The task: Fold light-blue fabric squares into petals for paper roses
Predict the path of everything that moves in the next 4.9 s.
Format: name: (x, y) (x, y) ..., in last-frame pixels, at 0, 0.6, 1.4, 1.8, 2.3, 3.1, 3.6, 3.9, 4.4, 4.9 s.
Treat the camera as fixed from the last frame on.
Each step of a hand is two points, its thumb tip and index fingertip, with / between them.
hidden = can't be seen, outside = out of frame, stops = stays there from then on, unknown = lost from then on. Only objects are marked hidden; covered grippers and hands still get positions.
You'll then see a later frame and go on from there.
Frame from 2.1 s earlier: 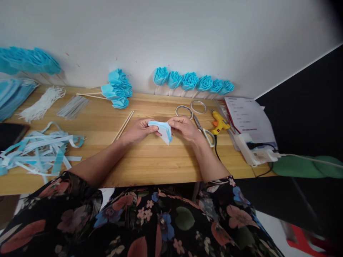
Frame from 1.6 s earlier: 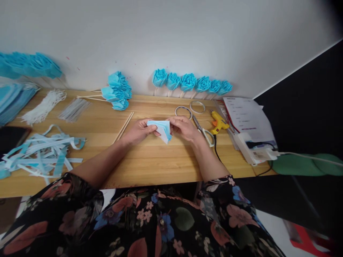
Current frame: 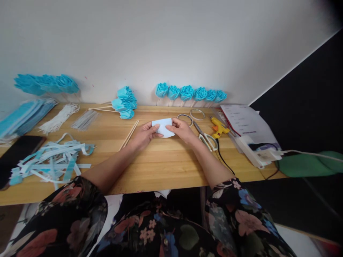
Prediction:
stack of light-blue fabric squares: (163, 128) (165, 134) (174, 141) (174, 137) stops
thin white tape roll with blue-printed core: (185, 120) (185, 120) (185, 120) (185, 120) (185, 120) (182, 119) (183, 124) (182, 128) (178, 131) (172, 116)
left hand: (161, 125)/(162, 124) (163, 128)/(160, 117) (166, 140)/(170, 141) (166, 141)/(169, 142) (166, 140)/(169, 142) (165, 131)/(168, 124) (175, 127)/(174, 130) (175, 132)/(173, 137) (174, 134)/(173, 137) (168, 120)/(168, 126)
right hand: (165, 128)/(167, 126) (166, 128)/(166, 127) (171, 135)/(172, 123) (195, 133)/(193, 130) (197, 130)/(197, 125) (191, 116)/(189, 121) (193, 118)/(183, 121) (193, 122)/(185, 128) (185, 127)/(179, 129) (206, 133)/(208, 134)

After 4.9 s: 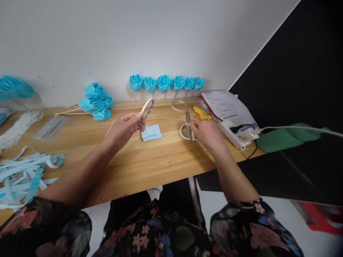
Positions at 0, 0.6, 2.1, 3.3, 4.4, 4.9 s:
thin white tape roll with blue-printed core: (147, 110) (135, 112) (145, 115) (136, 115) (145, 117) (132, 112)
white-handled scissors: (189, 126) (181, 124) (149, 129) (149, 134) (150, 128) (149, 132)
left hand: (142, 114)/(145, 121) (124, 110)/(136, 121) (136, 130)/(142, 128) (125, 118)/(136, 127) (137, 125)/(142, 129) (124, 116)/(129, 123)
right hand: (188, 123)/(191, 124) (182, 132)/(174, 120) (154, 128)/(140, 136) (153, 135)/(141, 140) (156, 128)/(142, 135) (154, 134)/(140, 137)

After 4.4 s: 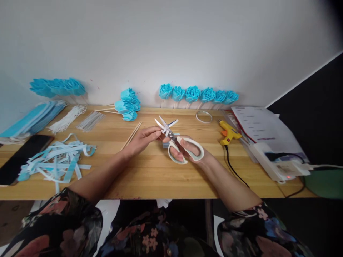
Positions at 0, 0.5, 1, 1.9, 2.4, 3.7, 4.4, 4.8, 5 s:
thin white tape roll with blue-printed core: (170, 126) (158, 119) (159, 120) (167, 125) (167, 124) (157, 119) (167, 125) stops
left hand: (162, 133)/(165, 136) (151, 122)/(154, 129) (150, 118)/(155, 131) (159, 136)/(161, 142) (160, 137)/(162, 143) (149, 118)/(154, 131) (157, 135)/(162, 141) stops
right hand: (181, 140)/(165, 144) (180, 146)/(163, 144) (178, 145)/(164, 147) (179, 146)/(161, 147) (181, 143)/(163, 147) (179, 146)/(163, 146) stops

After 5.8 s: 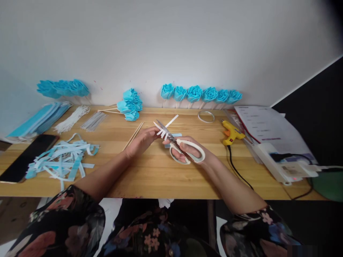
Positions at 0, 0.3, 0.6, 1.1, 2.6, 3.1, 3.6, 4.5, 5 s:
thin white tape roll with blue-printed core: (170, 122) (170, 122) (165, 121) (159, 119) (170, 123) (169, 125) (158, 119) (167, 124) (169, 122)
white-handled scissors: (173, 140) (173, 140) (167, 145) (171, 141) (174, 138) (168, 144) (173, 140) (173, 141) (175, 137)
left hand: (156, 131)/(167, 134) (160, 133)/(163, 138) (158, 127)/(160, 133) (149, 119)/(158, 131) (159, 131)/(166, 132) (161, 132)/(163, 135) (150, 117)/(158, 130) (156, 130)/(162, 135) (156, 128)/(163, 132)
right hand: (180, 145)/(166, 147) (179, 144)/(164, 145) (175, 154)/(161, 150) (178, 148)/(164, 146) (179, 143)/(165, 144) (172, 153)/(160, 150) (179, 147)/(165, 145) (179, 146)/(165, 147) (180, 142)/(167, 143)

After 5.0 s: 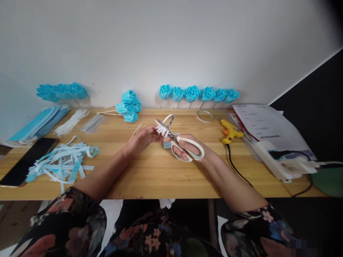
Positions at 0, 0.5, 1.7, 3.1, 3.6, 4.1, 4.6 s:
thin white tape roll with blue-printed core: (167, 122) (168, 126) (163, 122) (167, 122) (164, 123) (160, 121) (165, 123)
white-handled scissors: (173, 137) (171, 139) (169, 140) (171, 140) (165, 146) (169, 140) (170, 140)
left hand: (155, 129)/(162, 132) (157, 130)/(160, 137) (151, 124)/(160, 133) (156, 130)/(159, 132) (155, 126)/(157, 132) (148, 119)/(156, 131) (152, 125)/(159, 132)
right hand: (179, 141)/(165, 143) (176, 144)/(163, 145) (175, 147)/(162, 146) (174, 146)/(162, 145) (169, 156)/(158, 151) (175, 146)/(162, 146) (176, 144)/(162, 145)

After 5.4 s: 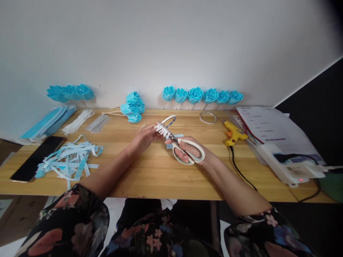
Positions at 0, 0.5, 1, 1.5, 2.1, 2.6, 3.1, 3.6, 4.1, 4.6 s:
thin white tape roll with blue-printed core: (168, 123) (167, 122) (165, 123) (160, 116) (160, 119) (160, 120) (160, 121) (162, 123) (163, 123) hidden
white-handled scissors: (175, 139) (173, 142) (170, 145) (176, 139) (174, 139) (173, 140) stops
left hand: (158, 127)/(161, 131) (158, 127)/(158, 133) (158, 127)/(157, 133) (155, 123)/(159, 125) (154, 121)/(157, 127) (154, 120)/(159, 128) (154, 121)/(160, 132) (154, 124)/(162, 135) (154, 125)/(163, 135) unknown
right hand: (179, 142)/(166, 144) (176, 147)/(164, 145) (169, 155)/(161, 148) (181, 145)/(166, 142) (179, 143)/(166, 142) (178, 145)/(165, 144) (177, 147)/(164, 146) stops

